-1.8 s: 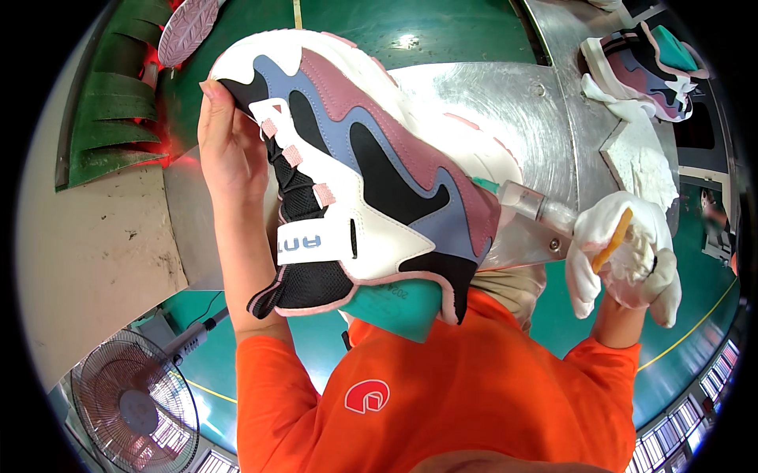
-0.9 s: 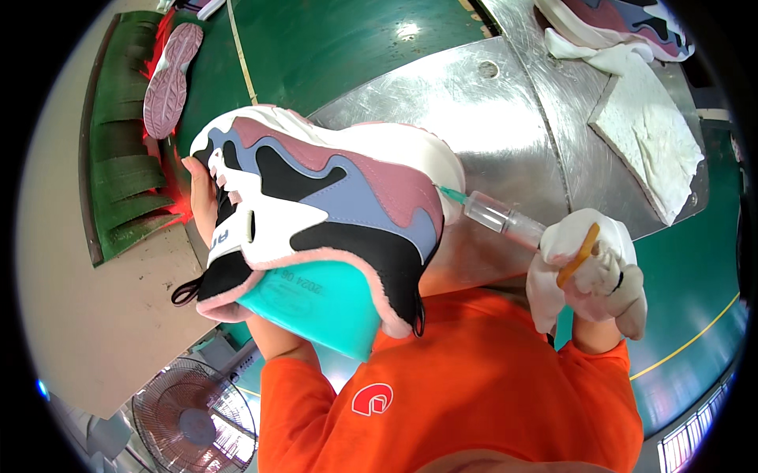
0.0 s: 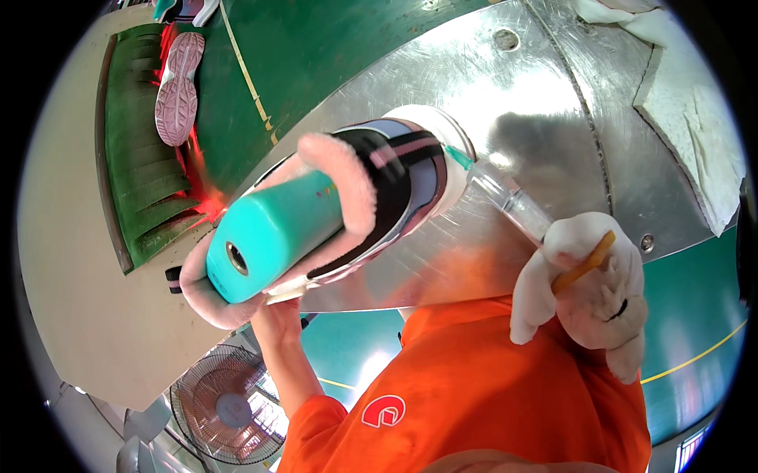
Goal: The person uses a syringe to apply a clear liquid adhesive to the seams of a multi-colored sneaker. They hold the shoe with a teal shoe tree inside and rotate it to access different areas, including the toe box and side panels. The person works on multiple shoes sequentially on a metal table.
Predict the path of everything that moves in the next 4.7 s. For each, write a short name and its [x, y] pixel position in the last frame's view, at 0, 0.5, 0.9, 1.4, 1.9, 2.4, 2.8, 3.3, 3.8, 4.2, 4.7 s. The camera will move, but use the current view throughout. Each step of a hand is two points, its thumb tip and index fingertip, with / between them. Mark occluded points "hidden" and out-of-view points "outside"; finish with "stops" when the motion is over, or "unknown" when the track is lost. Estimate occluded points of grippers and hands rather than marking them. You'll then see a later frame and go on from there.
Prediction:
multi-colored sneaker with teal shoe tree: [332, 213] [342, 213] [346, 205] [366, 202] [393, 209] [408, 209] [260, 81] [231, 15] [213, 41] stops
multi-colored sneaker with teal shoe tree: hidden hidden hidden hidden hidden hidden hidden hidden outside [291, 224] [306, 257]
syringe with green tip: [521, 207] [514, 210] [515, 211] [508, 231] [485, 277] [546, 263] [670, 155] [677, 190] [669, 160] [653, 151] [679, 143]
left hand: [252, 259]/[270, 244] [286, 297]/[305, 274] [297, 300]/[319, 275] [333, 325]/[358, 296] [398, 352]/[407, 311] [389, 350]/[411, 309] [234, 196]/[251, 180] outside outside [318, 225]/[250, 195] [252, 218]/[212, 185]
right hand: [564, 399]/[564, 327] [552, 384]/[561, 339] [537, 360]/[530, 240] [524, 324]/[508, 238] [510, 361]/[492, 268] [539, 374]/[559, 259] [573, 201]/[647, 158] [559, 233]/[647, 188] [562, 209]/[643, 165] [563, 200]/[634, 141] [637, 190]/[658, 130]

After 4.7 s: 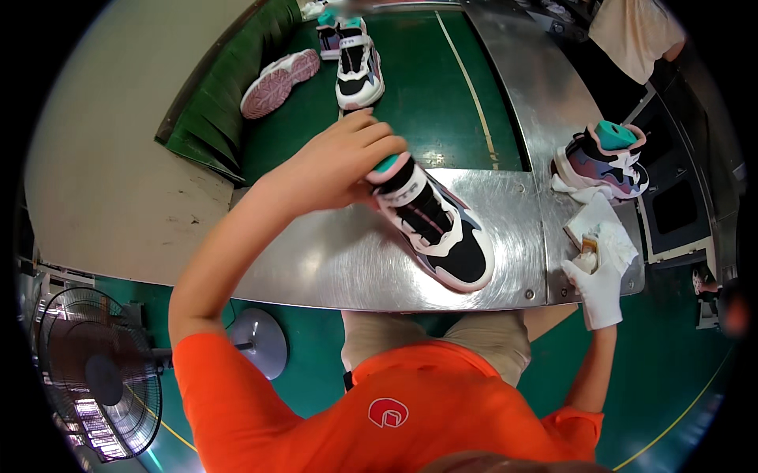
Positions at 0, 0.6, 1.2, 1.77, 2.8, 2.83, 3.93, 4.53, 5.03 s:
multi-colored sneaker with teal shoe tree: [432, 225] [334, 249] [329, 244] [334, 246] [344, 246] [344, 247] [353, 241] [366, 241] [384, 244]
syringe with green tip: [590, 245] [407, 213] [401, 214] [419, 216] [451, 216] [453, 216] [485, 219] [496, 222] [503, 231]
left hand: [366, 193]/[398, 153] [338, 293]/[346, 279] [353, 315]/[350, 273] [354, 294]/[347, 276] [353, 295]/[346, 274] [353, 296]/[346, 274] [340, 282]/[339, 267] [334, 281]/[335, 266] [331, 281]/[329, 260]
right hand: [567, 266]/[580, 243] [474, 213]/[454, 203] [451, 196]/[443, 192] [472, 185]/[466, 184] [509, 170]/[498, 175] [511, 170]/[500, 175] [553, 169]/[527, 179] [574, 182]/[535, 190] [592, 212]/[539, 210]

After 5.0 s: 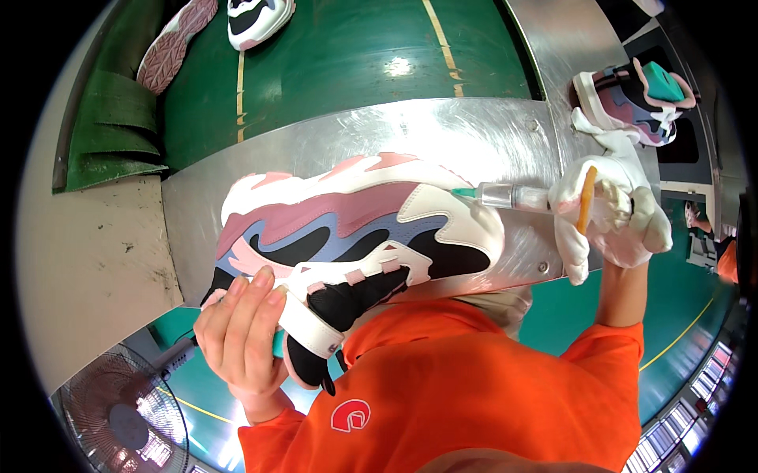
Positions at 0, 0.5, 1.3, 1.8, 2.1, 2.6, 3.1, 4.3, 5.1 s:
multi-colored sneaker with teal shoe tree: [349, 248] [356, 257] [359, 251] [376, 227] [358, 197] [337, 171] [356, 187] [357, 230] [366, 226]
syringe with green tip: [523, 197] [545, 213] [552, 250] [513, 240] [496, 218] [497, 205] [533, 207] [538, 166] [572, 153]
left hand: [289, 311]/[278, 288] [318, 345]/[286, 323] [335, 334]/[291, 320] [320, 300]/[276, 262] [286, 268]/[249, 201] [253, 203]/[211, 141] [286, 242]/[257, 164] [287, 296]/[263, 268] [313, 292]/[274, 260]
right hand: [655, 204]/[571, 167] [652, 267]/[545, 218] [611, 301]/[547, 265] [511, 374]/[534, 329] [483, 346]/[503, 259] [478, 322]/[498, 252] [501, 333]/[519, 258] [491, 263]/[532, 193] [507, 232]/[557, 173]

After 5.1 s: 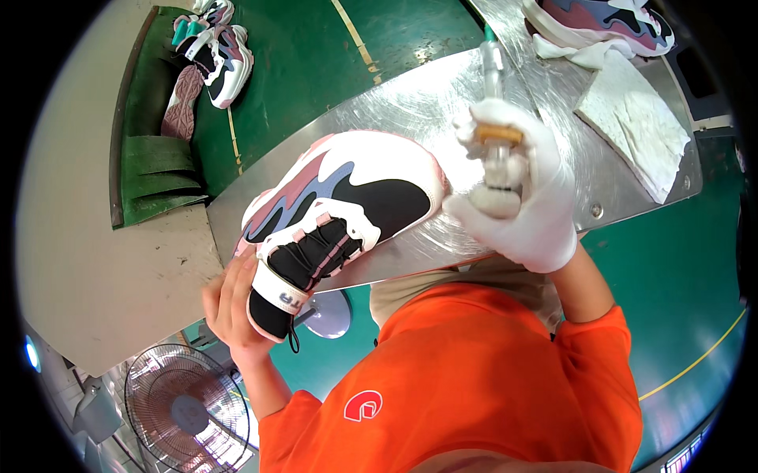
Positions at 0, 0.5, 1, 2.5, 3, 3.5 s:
multi-colored sneaker with teal shoe tree: [332, 219] [329, 225] [335, 220] [346, 197] [340, 178] [349, 243]
syringe with green tip: [493, 83] [516, 69] [518, 188] [573, 134] [581, 134] [496, 146]
left hand: [297, 280]/[250, 255] [297, 290]/[255, 273] [300, 279]/[249, 256] [308, 309]/[269, 216] [392, 162]/[413, 126] [413, 249]/[437, 179]
right hand: [449, 196]/[476, 113] [486, 160]/[482, 97] [597, 265]/[531, 197] [558, 267]/[573, 155] [517, 222]/[572, 147] [502, 233]/[476, 178]

